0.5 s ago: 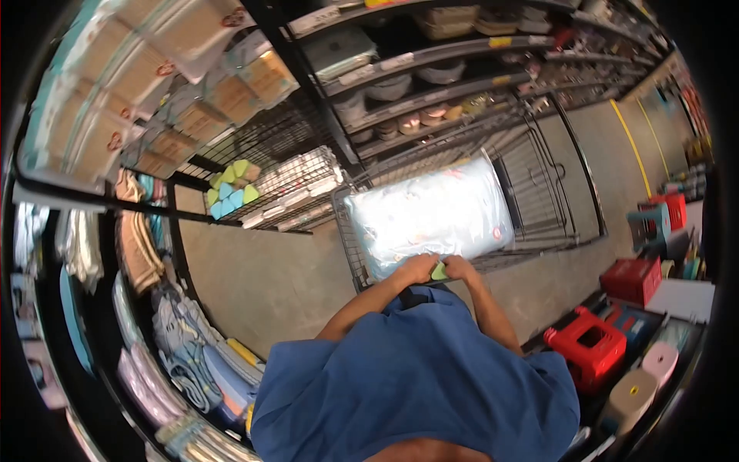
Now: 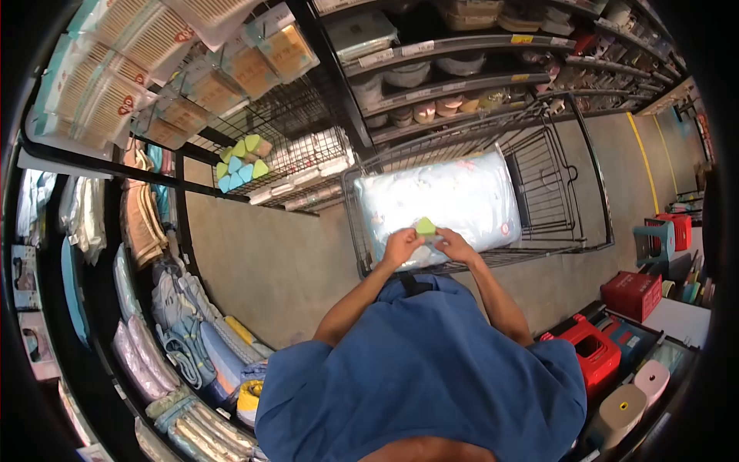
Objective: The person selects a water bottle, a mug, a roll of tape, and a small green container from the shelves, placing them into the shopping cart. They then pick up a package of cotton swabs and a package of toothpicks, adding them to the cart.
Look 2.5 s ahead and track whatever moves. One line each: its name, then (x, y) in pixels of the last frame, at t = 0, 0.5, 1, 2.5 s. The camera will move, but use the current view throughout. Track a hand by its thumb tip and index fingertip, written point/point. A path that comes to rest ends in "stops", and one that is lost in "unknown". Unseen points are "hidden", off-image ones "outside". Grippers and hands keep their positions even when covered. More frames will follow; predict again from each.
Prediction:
small green triangular container: (425, 228) (375, 216) (306, 164) (271, 151)
left hand: (422, 242)/(420, 236) (367, 232)/(359, 218) (296, 187)/(281, 167) (338, 287)/(335, 283)
right hand: (436, 247)/(430, 233) (381, 235)/(377, 212) (305, 179)/(304, 155) (375, 218)/(380, 210)

